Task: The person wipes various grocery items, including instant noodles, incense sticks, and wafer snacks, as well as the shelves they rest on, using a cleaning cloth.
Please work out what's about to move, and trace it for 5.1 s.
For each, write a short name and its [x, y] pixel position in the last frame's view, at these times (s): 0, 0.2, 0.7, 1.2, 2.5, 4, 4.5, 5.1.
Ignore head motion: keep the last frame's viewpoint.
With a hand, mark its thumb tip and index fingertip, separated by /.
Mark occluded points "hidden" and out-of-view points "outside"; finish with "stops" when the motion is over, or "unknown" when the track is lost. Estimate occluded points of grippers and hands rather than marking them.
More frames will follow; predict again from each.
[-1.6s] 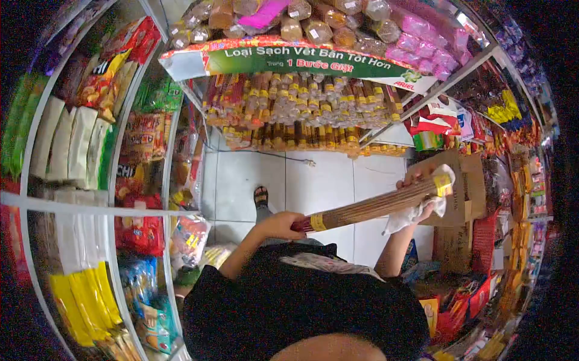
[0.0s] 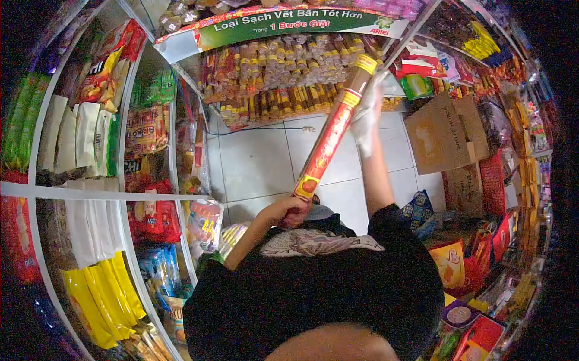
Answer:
white cleaning cloth: [366, 122] [345, 142] [310, 175] [319, 163] [307, 158] [293, 164] [256, 70] [255, 85]
slim incense pack with red label: [333, 134] [327, 122] [301, 115] [271, 108] hidden hidden hidden hidden
thick incense bundle with yellow label: outside outside outside outside outside outside [246, 35] [281, 46]
left hand: [306, 205]/[306, 208] [307, 202]/[305, 206] [292, 150]/[307, 155] [270, 133]/[277, 143] [216, 14]/[219, 12] outside [213, 90]/[218, 72] [235, 80]/[234, 55]
right hand: [368, 88]/[359, 77] [344, 116]/[334, 111] [304, 171]/[298, 163] [317, 165]/[313, 156] [314, 147]/[319, 155] [303, 157]/[304, 159] [271, 69]/[262, 64] [254, 70]/[266, 62]

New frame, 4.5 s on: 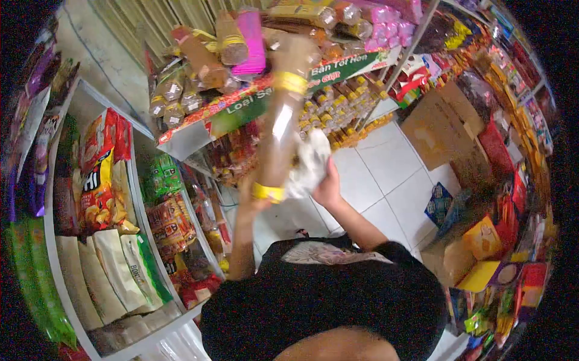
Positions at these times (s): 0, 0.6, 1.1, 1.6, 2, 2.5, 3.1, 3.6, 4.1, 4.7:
white cleaning cloth: [309, 162] [328, 189] [385, 161] [326, 187] [446, 125] [361, 156] [371, 159] [347, 177] [332, 181] [304, 221]
thick incense bundle with yellow label: [283, 122] [349, 142] [360, 153] [349, 143] [359, 164] [356, 157] [357, 162] [346, 156] [335, 156] [314, 148]
left hand: [269, 197]/[260, 170] [308, 190]/[299, 162] [310, 191]/[324, 188] [318, 203]/[308, 172] [317, 217]/[306, 184] [315, 213]/[303, 181] [315, 216]/[300, 186] [310, 214]/[296, 186] [303, 216]/[289, 188] [281, 202]/[290, 189]
right hand: [329, 160]/[311, 152] [323, 174]/[324, 155] [365, 170]/[356, 149] [326, 197]/[324, 187] [424, 133]/[438, 123] [361, 166]/[369, 157] [359, 175]/[363, 167] [348, 192]/[358, 169] [336, 188]/[348, 166] [306, 223]/[301, 209]

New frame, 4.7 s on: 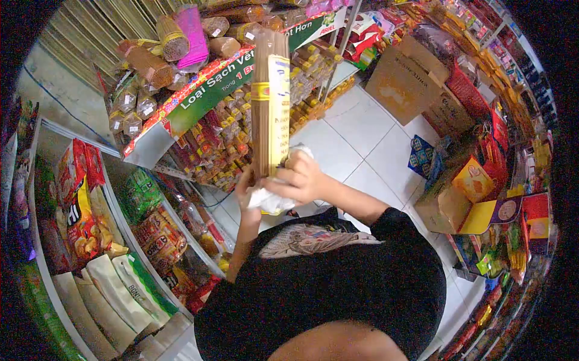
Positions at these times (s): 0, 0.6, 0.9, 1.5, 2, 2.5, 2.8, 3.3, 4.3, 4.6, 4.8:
white cleaning cloth: [276, 191] [297, 129] [278, 188] [279, 156] [277, 73] [273, 105] [263, 185] [282, 98] [323, 158] [323, 163] [325, 164]
thick incense bundle with yellow label: [271, 117] [266, 126] [266, 117] [259, 102] [277, 120] [273, 128] [243, 129] [248, 144] [110, 88] [118, 94] [118, 94]
left hand: [251, 181]/[258, 167] [251, 174]/[281, 172] [243, 165]/[264, 161] [258, 150]/[259, 127] [257, 146]/[282, 134] [258, 150]/[279, 144] [240, 149]/[263, 140] [245, 177]/[251, 163] [117, 96]/[110, 98] [198, 123]/[189, 114] [314, 176]/[311, 164]
right hand: [280, 194]/[269, 179] [285, 140]/[290, 120] [270, 201]/[277, 181] [273, 189]/[271, 179] [283, 97]/[286, 77] [278, 115]/[280, 96] [270, 191]/[265, 179] [263, 113]/[265, 100] [321, 161]/[320, 152] [324, 168]/[319, 157] [327, 166]/[324, 156]

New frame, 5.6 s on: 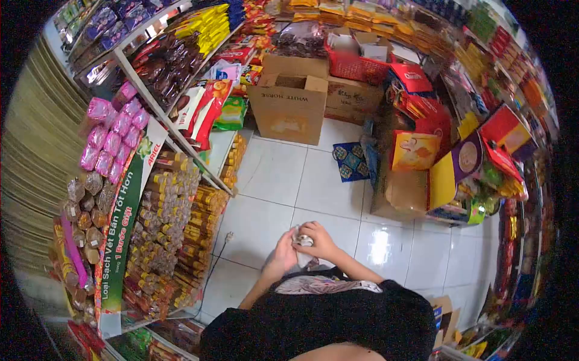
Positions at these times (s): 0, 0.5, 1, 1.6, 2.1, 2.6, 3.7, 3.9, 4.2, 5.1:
white cleaning cloth: [303, 247] [314, 177] [295, 119] [294, 113] [309, 76] [313, 74] [316, 83] [321, 51] [311, 84] [325, 44]
brown Nabati wafer pack: [147, 56] [147, 56] [147, 56] [181, 53] [280, 78] [292, 77] [312, 78] [317, 79] [303, 77] [312, 78]
left hand: [287, 228]/[297, 227] [191, 106]/[214, 100] [157, 43]/[169, 37] [178, 41]/[181, 38] [275, 96]/[280, 98] [273, 71]/[286, 76] [299, 63]/[311, 68] [306, 64]/[314, 71] [294, 61]/[303, 67] [311, 67]/[309, 60]
right hand: [297, 247]/[300, 236] [313, 168]/[316, 168] [296, 111]/[298, 115] [293, 103]/[294, 107] [298, 64]/[286, 70] [304, 71]/[303, 64] [314, 81]/[309, 73] [320, 48]/[321, 40] [310, 87]/[307, 80] [321, 36]/[323, 32]

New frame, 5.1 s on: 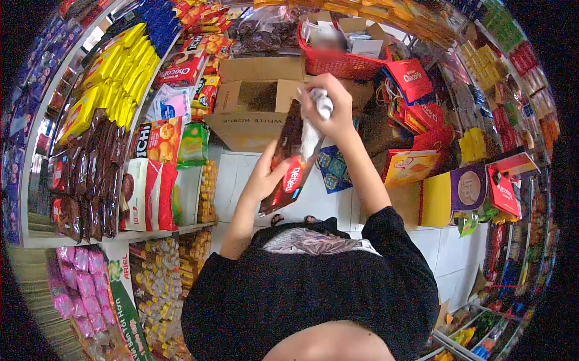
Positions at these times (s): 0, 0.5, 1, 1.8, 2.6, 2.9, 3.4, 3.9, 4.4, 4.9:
white cleaning cloth: [314, 122] [303, 156] [322, 119] [290, 160] [283, 122] [299, 115] [284, 155] [272, 203] [276, 209] [278, 209]
brown Nabati wafer pack: [289, 161] [276, 142] [298, 147] [273, 146] [274, 167] [279, 172] [276, 149] [216, 149] [66, 214] [63, 177]
left hand: [288, 160]/[283, 136] [250, 135]/[257, 127] [275, 137]/[283, 131] [266, 134]/[286, 130] [255, 147]/[275, 145] [261, 156]/[282, 156] [255, 126]/[273, 126] [196, 146]/[203, 131] [77, 192]/[47, 209] [54, 158]/[57, 173]
right hand: [305, 99]/[310, 90] [299, 147]/[305, 132] [316, 106]/[328, 97] [286, 162]/[292, 146] [283, 111]/[289, 102] [297, 115]/[300, 111] [288, 161]/[289, 150] [278, 207]/[275, 196] [280, 205]/[274, 194] [282, 208]/[277, 198]

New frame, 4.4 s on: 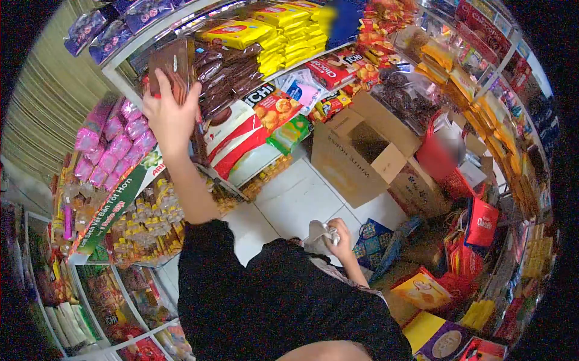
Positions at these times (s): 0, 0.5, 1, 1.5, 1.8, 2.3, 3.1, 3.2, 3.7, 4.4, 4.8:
white cleaning cloth: [319, 238] [321, 239] [326, 235] [337, 240] [340, 245] [372, 244] [364, 225] [368, 224] [372, 218] [370, 242] [398, 260]
brown Nabati wafer pack: [174, 90] [185, 60] [188, 54] stops
yellow Nabati wafer pack: [279, 14] [279, 14] [279, 14] [281, 15] [277, 14] [366, 151] [356, 208] [354, 230] [349, 216] [344, 205] [364, 220]
left hand: [199, 85]/[159, 69] [190, 41]/[180, 53] [309, 42]/[306, 31] [290, 19]/[300, 20] [290, 18]/[293, 23] [360, 165]/[352, 176] [354, 221]/[340, 228] [355, 222]/[343, 229] [350, 199]/[356, 202] [317, 168]/[335, 162] [337, 174]/[341, 167]
right hand: [325, 238]/[329, 226] [323, 241]/[327, 231] [329, 239]/[334, 230] [340, 241]/[346, 235] [343, 246]/[349, 240] [374, 245]/[384, 242] [362, 217]/[370, 205] [366, 208]/[373, 198] [373, 201]/[378, 200] [378, 223]/[367, 216] [397, 245]/[401, 237]

